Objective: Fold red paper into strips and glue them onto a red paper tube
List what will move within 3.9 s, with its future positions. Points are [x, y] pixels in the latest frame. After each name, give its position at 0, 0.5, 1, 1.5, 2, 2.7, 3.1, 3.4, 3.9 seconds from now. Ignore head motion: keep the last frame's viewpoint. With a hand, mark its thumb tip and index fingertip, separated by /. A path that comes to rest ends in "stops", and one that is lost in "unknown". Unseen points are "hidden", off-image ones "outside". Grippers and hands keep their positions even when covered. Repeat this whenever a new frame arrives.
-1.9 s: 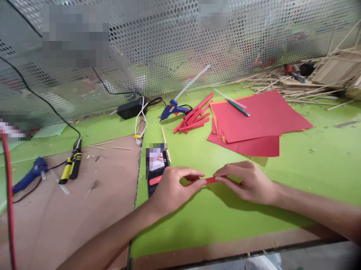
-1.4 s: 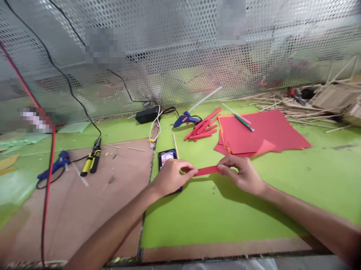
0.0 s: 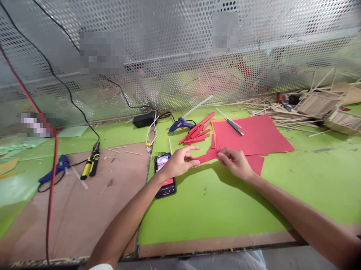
small folded red paper strip: [206, 157] [201, 174] [205, 163] [209, 165] [210, 163] [208, 165] [208, 166] [207, 167] [209, 175]
left hand: [202, 163]/[201, 150] [206, 165]/[205, 157] [210, 164]/[205, 164] [211, 164]/[207, 165] [212, 164]/[206, 165] [211, 163]/[206, 157] [211, 164]/[206, 159] [204, 162]/[201, 151] [208, 178]/[212, 173]
right hand: [218, 155]/[221, 163] [210, 166]/[214, 171] [210, 164]/[210, 166] [210, 164]/[212, 167] [211, 161]/[211, 165] [207, 168]/[209, 167] [208, 168]/[208, 166] [213, 162]/[209, 158] [214, 170]/[206, 169]

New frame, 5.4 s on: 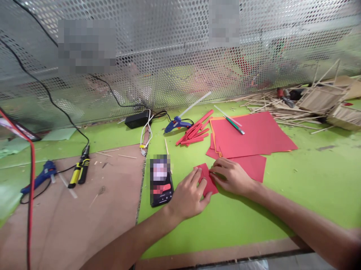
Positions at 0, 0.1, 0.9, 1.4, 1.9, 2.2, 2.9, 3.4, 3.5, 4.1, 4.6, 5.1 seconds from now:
left hand: [210, 193]/[206, 180] [210, 193]/[206, 180] [212, 191]/[207, 180] [211, 191]/[207, 179] [211, 191]/[207, 180] [211, 192]/[208, 180] [212, 192]/[208, 178] [212, 192]/[208, 179] [213, 192]/[208, 179] [212, 191]/[207, 179] [205, 183]/[206, 177] [206, 184]/[206, 177]
right hand: [213, 172]/[209, 173] [213, 173]/[210, 174] [211, 177]/[207, 175] [210, 180]/[204, 177] [210, 181]/[202, 176] [212, 179]/[204, 175] [212, 178]/[204, 176] [212, 178]/[206, 177] [212, 179]/[206, 178] stops

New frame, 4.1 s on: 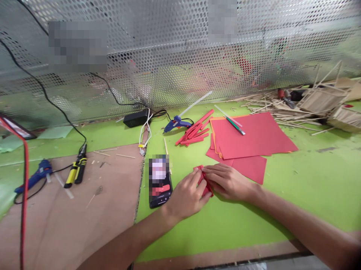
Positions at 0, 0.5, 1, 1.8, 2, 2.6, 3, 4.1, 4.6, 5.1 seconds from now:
left hand: [211, 192]/[207, 180] [205, 184]/[206, 178] [205, 185]/[206, 177] stops
right hand: [211, 183]/[203, 180] [209, 184]/[203, 180] [210, 182]/[204, 178] [208, 186]/[200, 175] [208, 186]/[200, 177] [209, 188]/[203, 182] [209, 197]/[207, 193] [216, 201]/[206, 194] [215, 192]/[207, 185] [212, 191]/[206, 186]

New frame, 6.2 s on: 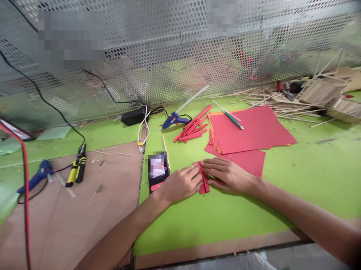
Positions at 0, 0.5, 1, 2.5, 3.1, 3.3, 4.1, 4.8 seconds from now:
left hand: [203, 183]/[203, 175] [203, 182]/[203, 174] [203, 182]/[203, 174] [208, 189]/[204, 173] [206, 187]/[206, 170] [208, 189]/[204, 172] [207, 188]/[203, 160] [198, 180]/[193, 153]
right hand: [208, 182]/[202, 173] [208, 182]/[202, 174] [209, 183]/[202, 179] [209, 191]/[206, 188] [201, 184]/[200, 173] [205, 191]/[204, 181] [209, 192]/[206, 188] [205, 182]/[200, 177]

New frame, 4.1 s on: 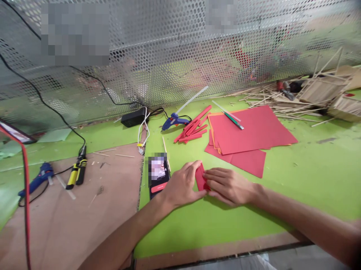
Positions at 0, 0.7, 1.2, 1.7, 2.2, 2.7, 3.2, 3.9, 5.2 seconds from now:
small folded red paper strip: [201, 178] [201, 179] [206, 187] [197, 183] [198, 185] [197, 186] [198, 185] [199, 187] [204, 189]
left hand: [208, 189]/[203, 161] [199, 181]/[193, 154] [195, 175]/[197, 168] [197, 180]/[201, 162] [196, 178]/[198, 160] [201, 180]/[196, 160] [199, 175]/[193, 157] [197, 175]/[194, 157] [197, 180]/[204, 183]
right hand: [209, 193]/[207, 189] [206, 182]/[201, 177] [209, 188]/[203, 186] [206, 190]/[200, 182] [205, 193]/[201, 182] [205, 193]/[201, 185] [206, 193]/[200, 185] [206, 193]/[202, 186] [210, 194]/[204, 187]

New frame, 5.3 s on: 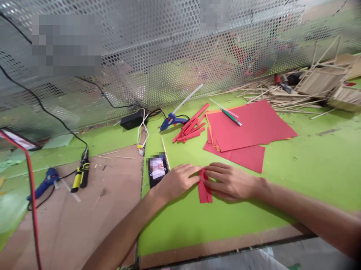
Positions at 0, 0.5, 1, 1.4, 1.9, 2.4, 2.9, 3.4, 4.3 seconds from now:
right hand: [211, 192]/[205, 185] [211, 192]/[205, 186] [212, 192]/[206, 186] [212, 191]/[210, 187] [212, 191]/[207, 185] [212, 189]/[211, 186] [212, 190]/[208, 184] [212, 186]/[206, 182] [212, 185]/[208, 183]

